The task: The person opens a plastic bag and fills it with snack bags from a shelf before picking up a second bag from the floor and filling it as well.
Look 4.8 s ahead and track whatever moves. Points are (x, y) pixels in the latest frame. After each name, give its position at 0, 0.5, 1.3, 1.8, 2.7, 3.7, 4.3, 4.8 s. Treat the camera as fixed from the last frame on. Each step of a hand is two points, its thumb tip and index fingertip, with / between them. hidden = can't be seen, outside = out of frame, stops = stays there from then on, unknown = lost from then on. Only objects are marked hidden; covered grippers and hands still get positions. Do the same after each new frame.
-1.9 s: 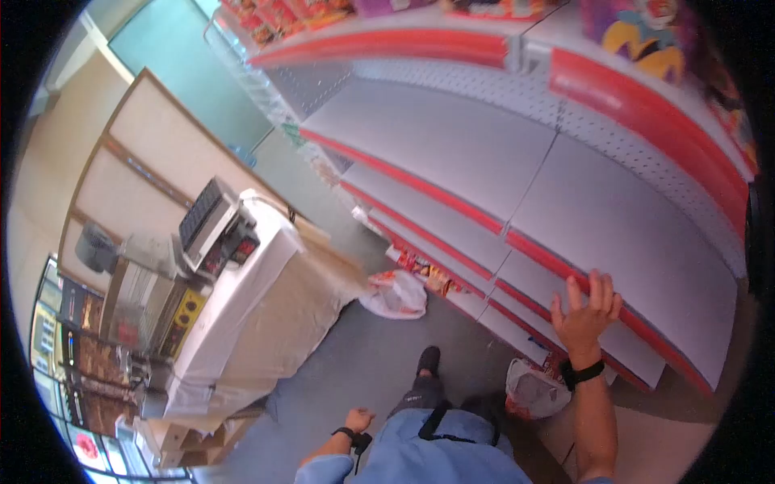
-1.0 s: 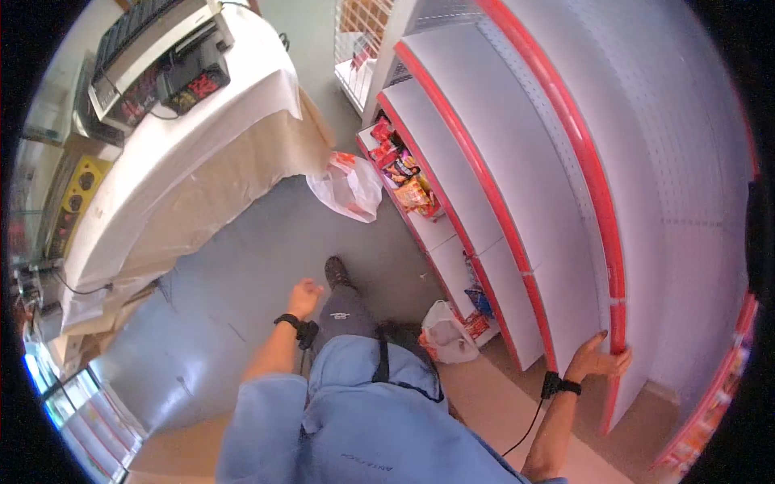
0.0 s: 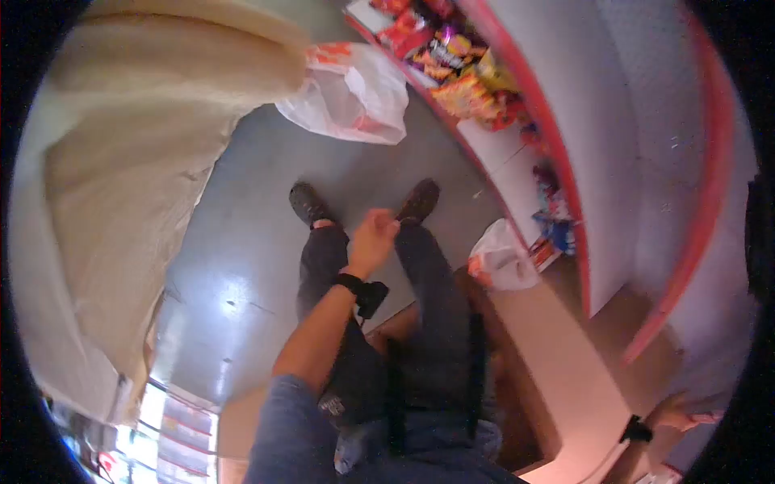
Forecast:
white plastic bag with orange print: (346, 93) (346, 93) (368, 121) (335, 76) (317, 75) (336, 89) (337, 91) (329, 89)
left hand: (392, 226)/(381, 214) (380, 218)/(373, 205) (373, 221)/(364, 199) (362, 177)/(361, 143) (387, 190)/(383, 162) (313, 131)/(293, 105) (322, 107)/(305, 95) (293, 107)/(284, 106)
right hand: (691, 389)/(704, 415) (580, 324)/(582, 320) (364, 136)/(367, 131) (345, 113)/(345, 106) (360, 75)/(357, 70) (370, 91)/(382, 74) (363, 111)/(356, 82) (366, 74)/(363, 67)

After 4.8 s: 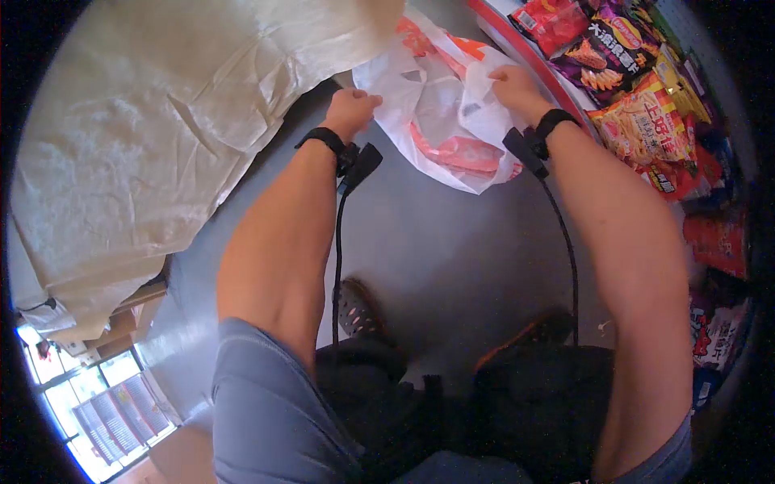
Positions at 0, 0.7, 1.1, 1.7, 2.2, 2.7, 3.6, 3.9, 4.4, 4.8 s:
white plastic bag with orange print: (438, 106) (453, 105) (437, 92) (429, 88) (452, 104) (449, 114) (441, 116) (442, 123) stops
left hand: (379, 101)/(369, 103) (420, 83)/(405, 82) (504, 90)/(484, 75) (497, 104)/(503, 94) (394, 128)/(387, 85) (377, 124)/(373, 105) (383, 144)/(367, 136) (369, 118)/(363, 114) (364, 106)/(380, 101) (338, 149)/(338, 149)
right hand: (495, 84)/(490, 78) (505, 67)/(489, 72) (481, 63)/(468, 67) (448, 62)/(453, 66) (502, 72)/(493, 72) (501, 91)/(501, 89) (506, 90)/(502, 75) (483, 120)/(493, 97) (497, 133)/(513, 105) (501, 145)/(521, 111)

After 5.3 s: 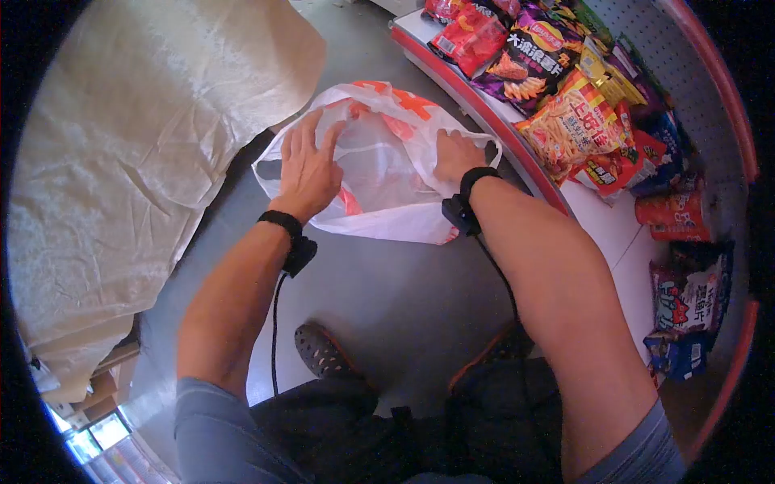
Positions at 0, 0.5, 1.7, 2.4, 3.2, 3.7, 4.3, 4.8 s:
white plastic bag with orange print: (378, 163) (380, 168) (369, 175) (378, 172) (405, 167) (409, 167) (405, 165) (380, 159)
bunch of purple-black and yellow chip bags: (551, 63) (551, 63) (551, 63) (551, 63) (551, 63) (551, 63) (551, 63) (535, 66)
left hand: (324, 160)/(333, 117) (313, 153)/(315, 123) (279, 118)/(300, 127) (318, 110)/(304, 103) (349, 100)/(337, 89) (368, 105)/(357, 95) (365, 111)/(357, 101) (439, 125)/(418, 107)
right hand: (431, 177)/(443, 139) (446, 162)/(452, 134) (444, 100)/(440, 111) (409, 86)/(423, 69) (465, 40)/(478, 26) (461, 43)/(474, 26) (475, 24)/(496, 8) (548, 31)/(590, 23)

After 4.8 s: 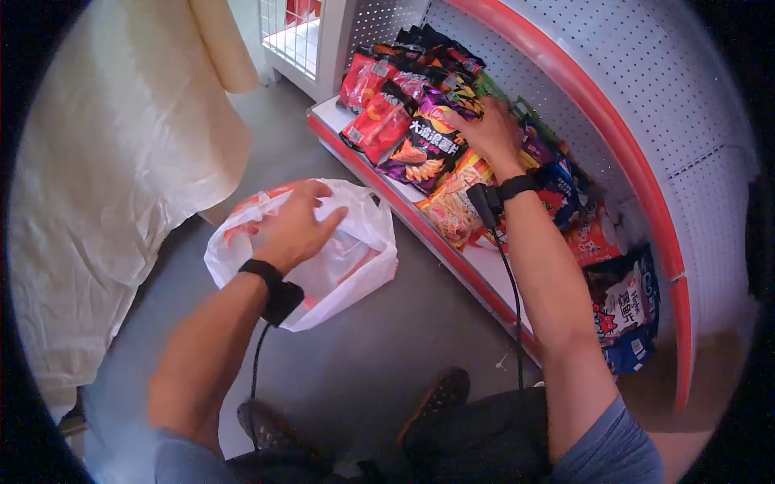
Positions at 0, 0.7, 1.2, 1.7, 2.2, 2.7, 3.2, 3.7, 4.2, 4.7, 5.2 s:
white plastic bag with orange print: (309, 254) (309, 254) (309, 254) (309, 254) (295, 274) (289, 270) (291, 255) (294, 248) stops
bunch of purple-black and yellow chip bags: (436, 143) (431, 146) (439, 152) (385, 135) (315, 202) (282, 230) (295, 248) stops
yellow and red striped snack bag: (457, 200) (460, 200) (474, 222) (416, 270) (396, 234) (396, 234) (396, 234) (396, 234) (396, 294) (421, 316) (427, 317)
left hand: (348, 214)/(329, 197) (473, 220)/(440, 216) (468, 238)/(447, 227) (399, 245)/(401, 245) (247, 259)/(243, 236) (237, 219)/(226, 194) (237, 215)/(231, 196) (239, 225)/(239, 204) (241, 226)/(232, 205) (245, 227)/(239, 203) (242, 231)/(231, 205)
right hand: (445, 115)/(487, 98) (438, 129)/(469, 102) (449, 133)/(470, 123) (389, 92)/(416, 81) (292, 165)/(317, 149) (276, 203)/(294, 196) (314, 237)/(321, 227) (386, 259)/(378, 234) (394, 293)/(384, 258) (402, 296)/(399, 276) (424, 316)/(424, 288)

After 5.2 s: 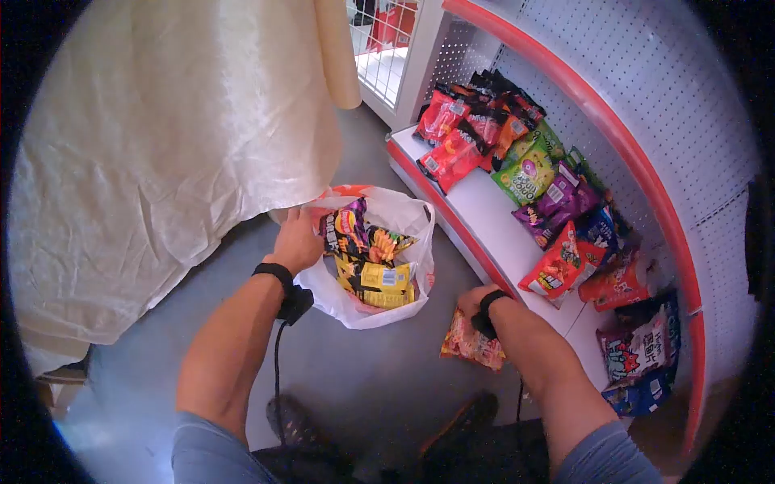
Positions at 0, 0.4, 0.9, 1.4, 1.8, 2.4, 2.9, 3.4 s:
white plastic bag with orange print: (367, 257) (366, 256) (364, 257) (361, 258) (358, 259) (368, 220) (381, 233) (387, 252)
yellow and red striped snack bag: (473, 339) (436, 341) (352, 251) (338, 246) stops
left hand: (317, 234)/(308, 209) (316, 234)/(311, 206) (320, 224)/(325, 207) (311, 214)/(305, 199) (303, 215)/(296, 198) (288, 203)/(286, 182) (329, 202)/(331, 185) (368, 195)/(369, 184)
right hand: (470, 338)/(472, 313) (429, 331)/(416, 322) (354, 257)/(358, 221) (403, 198)/(410, 188) (413, 241)/(422, 224) (431, 109)/(431, 101) (414, 115)/(424, 89) (413, 119)/(422, 100)

